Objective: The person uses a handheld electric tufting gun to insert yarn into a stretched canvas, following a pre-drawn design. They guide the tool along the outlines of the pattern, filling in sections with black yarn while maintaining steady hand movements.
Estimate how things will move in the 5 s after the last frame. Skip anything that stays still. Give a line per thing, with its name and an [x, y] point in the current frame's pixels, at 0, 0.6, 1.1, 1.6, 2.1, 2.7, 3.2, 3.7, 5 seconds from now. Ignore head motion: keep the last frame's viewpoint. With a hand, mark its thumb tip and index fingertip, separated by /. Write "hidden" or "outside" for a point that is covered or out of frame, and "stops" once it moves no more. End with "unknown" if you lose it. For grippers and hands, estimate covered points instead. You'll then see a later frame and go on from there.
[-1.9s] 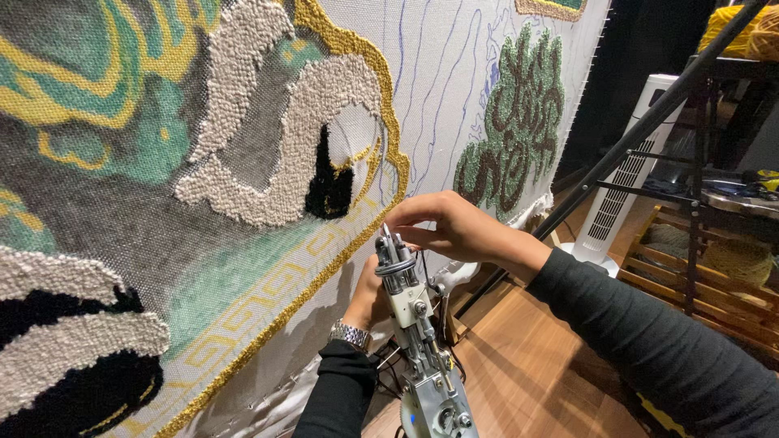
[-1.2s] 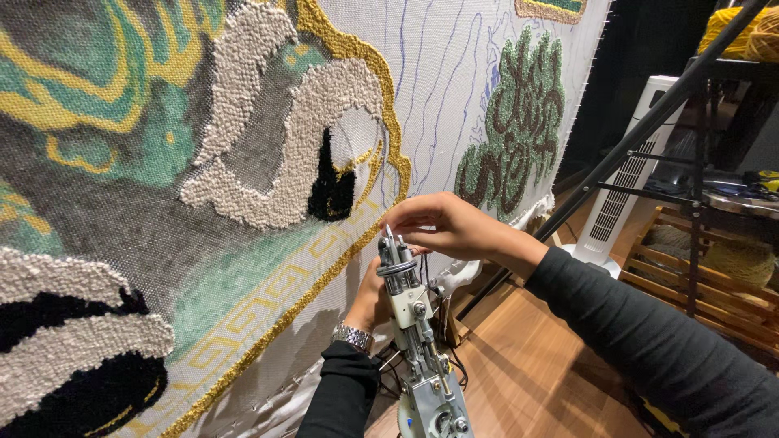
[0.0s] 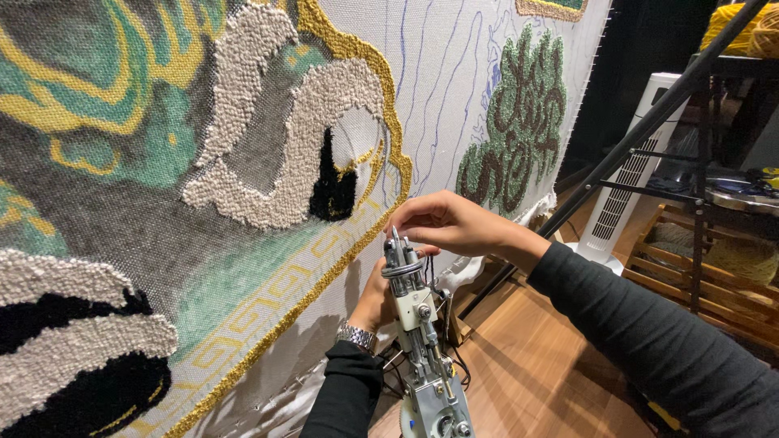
tufting gun with blue grip: [425, 349] [422, 348] [430, 351] [445, 346] [446, 348] [456, 347] [461, 350] [463, 352] [433, 357]
left hand: [425, 277]/[434, 254] [396, 270]/[432, 252] [420, 276]/[421, 276] [397, 248]/[412, 235] [421, 277]/[412, 241] [411, 273]/[404, 248] [410, 276]/[400, 242] [412, 278]/[420, 248] [422, 273]/[437, 264]
right hand: [405, 238]/[388, 233] [408, 233]/[386, 225] [411, 257]/[399, 244] [474, 228]/[465, 213] [473, 260]/[466, 247] [473, 238]/[475, 239] [457, 235]/[460, 234] [449, 237]/[449, 234] [407, 245]/[393, 238]

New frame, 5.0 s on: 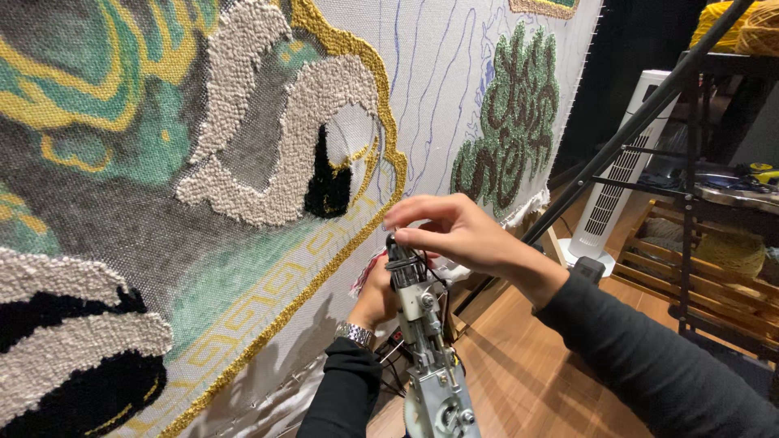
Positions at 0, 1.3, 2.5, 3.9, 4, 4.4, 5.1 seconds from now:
tufting gun with blue grip: [427, 349] [355, 347] [354, 348] [355, 351] [354, 352] [360, 351] [366, 352]
black yarn strand: [443, 292] [443, 292] [443, 292] [443, 292] [443, 292] [385, 285] [383, 275]
wire yarn threader with red and white tassel: [364, 275] [441, 266] [463, 258] [454, 277] stops
left hand: [416, 265]/[431, 256] [435, 268]/[435, 270] [445, 276]/[439, 276] [445, 286]/[439, 277] [445, 287]/[439, 277] [451, 291]/[447, 277] [450, 290]/[454, 281]
right hand: [401, 236]/[387, 229] [389, 234]/[382, 238] [396, 232]/[394, 239] [389, 225]/[376, 232] [391, 228]/[379, 231] [378, 219]/[374, 226] [366, 199]/[364, 208]

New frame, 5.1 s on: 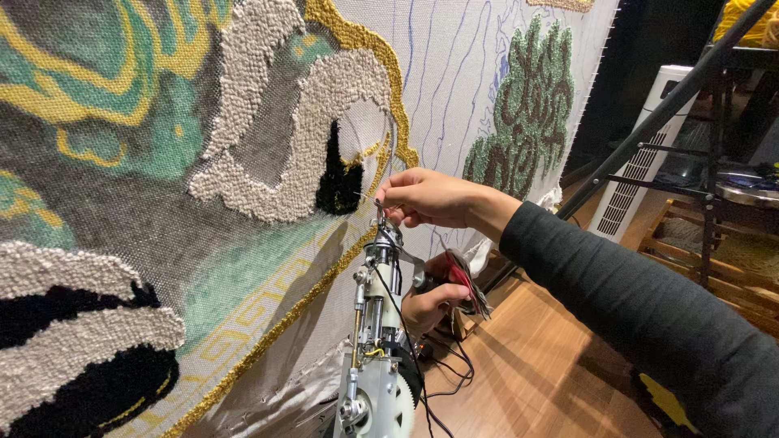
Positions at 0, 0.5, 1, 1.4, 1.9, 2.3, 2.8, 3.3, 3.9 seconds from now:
tufting gun with blue grip: [377, 350] [366, 348] [351, 344] [346, 341] [354, 336] [345, 331] [370, 328] [371, 338] [496, 299]
black yarn strand: [396, 274] [392, 212] [430, 201] [455, 237] [407, 259] [422, 266] [412, 257] [404, 292] [423, 194]
wire yarn threader with red and white tassel: [464, 277] [484, 252] [563, 236] [565, 265] [479, 331] [474, 292] [469, 219] [466, 233] [466, 233]
left hand: [463, 290]/[467, 282] [458, 285]/[442, 275] [437, 274]/[421, 265] [428, 254]/[427, 244] [432, 252]/[444, 248] [425, 252]/[434, 248] [445, 260]/[450, 255] [436, 260]/[442, 253] [410, 246]/[403, 240]
right hand: [380, 198]/[378, 206] [431, 202]/[422, 209] [517, 188]/[511, 195] [522, 210]/[513, 213] [454, 257]/[452, 262] [498, 187]/[494, 192] [477, 155]/[477, 157] [445, 182]/[444, 176] [503, 190]/[521, 211]

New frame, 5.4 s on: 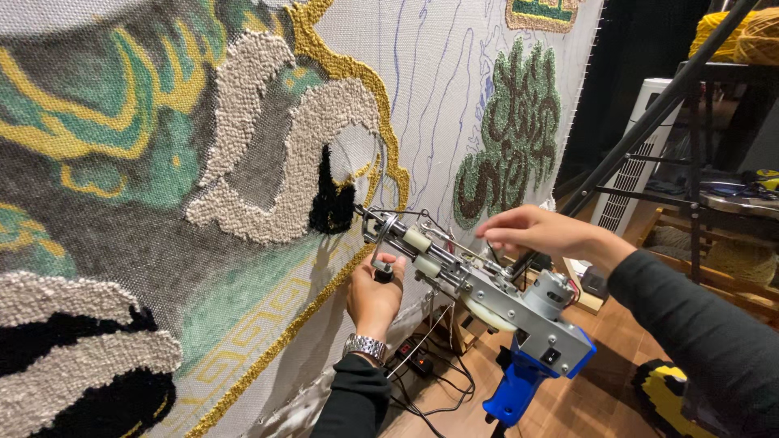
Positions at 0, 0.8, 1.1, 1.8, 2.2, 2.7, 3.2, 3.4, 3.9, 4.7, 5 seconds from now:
tufting gun with blue grip: [493, 298] [510, 263] [533, 235] [540, 239] [551, 233] [547, 228] [516, 247] [524, 243] [537, 238] [548, 234] [549, 234]
black yarn strand: [399, 213] [399, 213] [399, 213] [416, 204] [395, 208] [396, 232] [363, 262] [374, 265] [389, 248] [419, 194] [418, 193]
left hand: [403, 261]/[393, 266] [421, 265]/[414, 264] [464, 258]/[440, 229] [394, 224]/[391, 207] [375, 228]/[381, 223] [412, 249]/[428, 238] [448, 271]/[456, 271] [470, 308]/[474, 297] [457, 286]/[465, 267] [451, 260]/[461, 259] [449, 264]/[455, 268]
right hand: [493, 234]/[479, 237] [548, 304]/[530, 309] [570, 288]/[560, 288] [585, 284]/[575, 286] [592, 280]/[583, 282] [593, 276]/[588, 277] [566, 286]/[566, 285] [573, 284]/[567, 285] [582, 281]/[577, 282] [591, 277]/[585, 284] [591, 276]/[584, 283]

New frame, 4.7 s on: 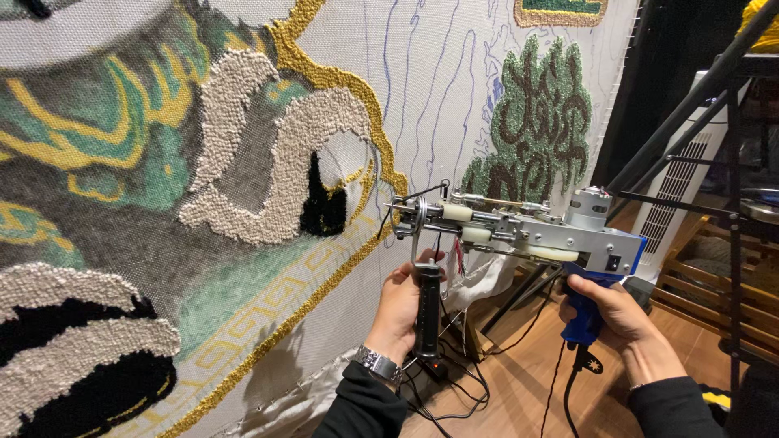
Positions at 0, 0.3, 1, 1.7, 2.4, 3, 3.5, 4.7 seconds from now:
tufting gun with blue grip: [533, 236] [533, 236] [532, 235] [504, 230] [495, 233] [495, 239] [489, 246] [480, 245]
black yarn strand: [411, 197] [411, 196] [412, 195] [386, 197] [384, 201] [382, 207] [383, 217] [374, 212]
left hand: [427, 259]/[439, 259] [428, 263]/[434, 267] [416, 264]/[425, 271] [422, 259]/[417, 285] [415, 259]/[421, 258] [416, 266]/[424, 267] [415, 278]/[425, 278] [404, 274]/[411, 276]
right hand: [572, 279]/[570, 287] [572, 278]/[569, 285] [574, 280]/[574, 280] [589, 257]/[560, 268] [561, 263]/[533, 265] [563, 277]/[537, 287] [551, 277]/[540, 293] [541, 279]/[523, 299]

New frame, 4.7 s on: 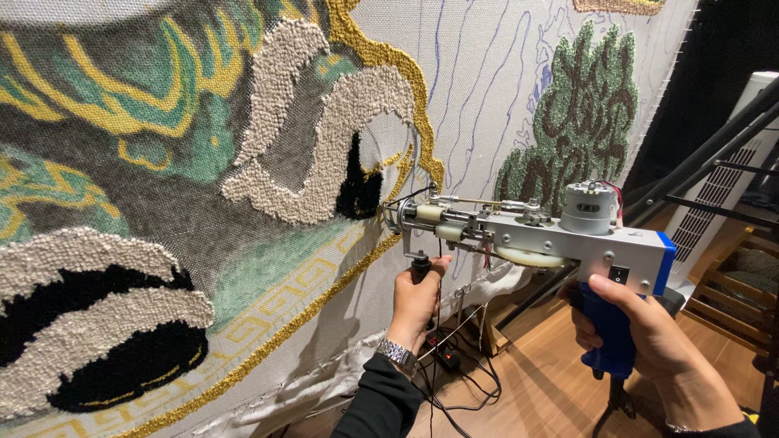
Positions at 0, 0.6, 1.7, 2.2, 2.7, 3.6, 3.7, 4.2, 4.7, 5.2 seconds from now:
tufting gun with blue grip: [528, 237] [535, 238] [521, 241] [501, 245] [483, 262] [460, 266] [461, 264] [462, 262] [466, 259] [515, 244]
black yarn strand: [413, 195] [417, 199] [410, 199] [420, 301] [390, 330] [394, 316] [393, 315] [402, 306] [405, 304] [405, 339]
left hand: [444, 260]/[450, 263] [449, 264]/[456, 266] [437, 266]/[442, 267] [422, 269]/[425, 276] [391, 274]/[379, 289] [349, 268]/[331, 262] [349, 267]/[330, 259] [349, 264]/[337, 259] [355, 265]/[346, 260] [434, 266]/[419, 246]
right hand: [596, 279]/[570, 297] [605, 279]/[579, 295] [589, 279]/[565, 300] [563, 282]/[529, 308] [495, 315]/[472, 329] [468, 335]/[457, 337] [470, 329]/[461, 336] [474, 328]/[457, 328] [473, 328]/[456, 325] [558, 316]/[532, 305]

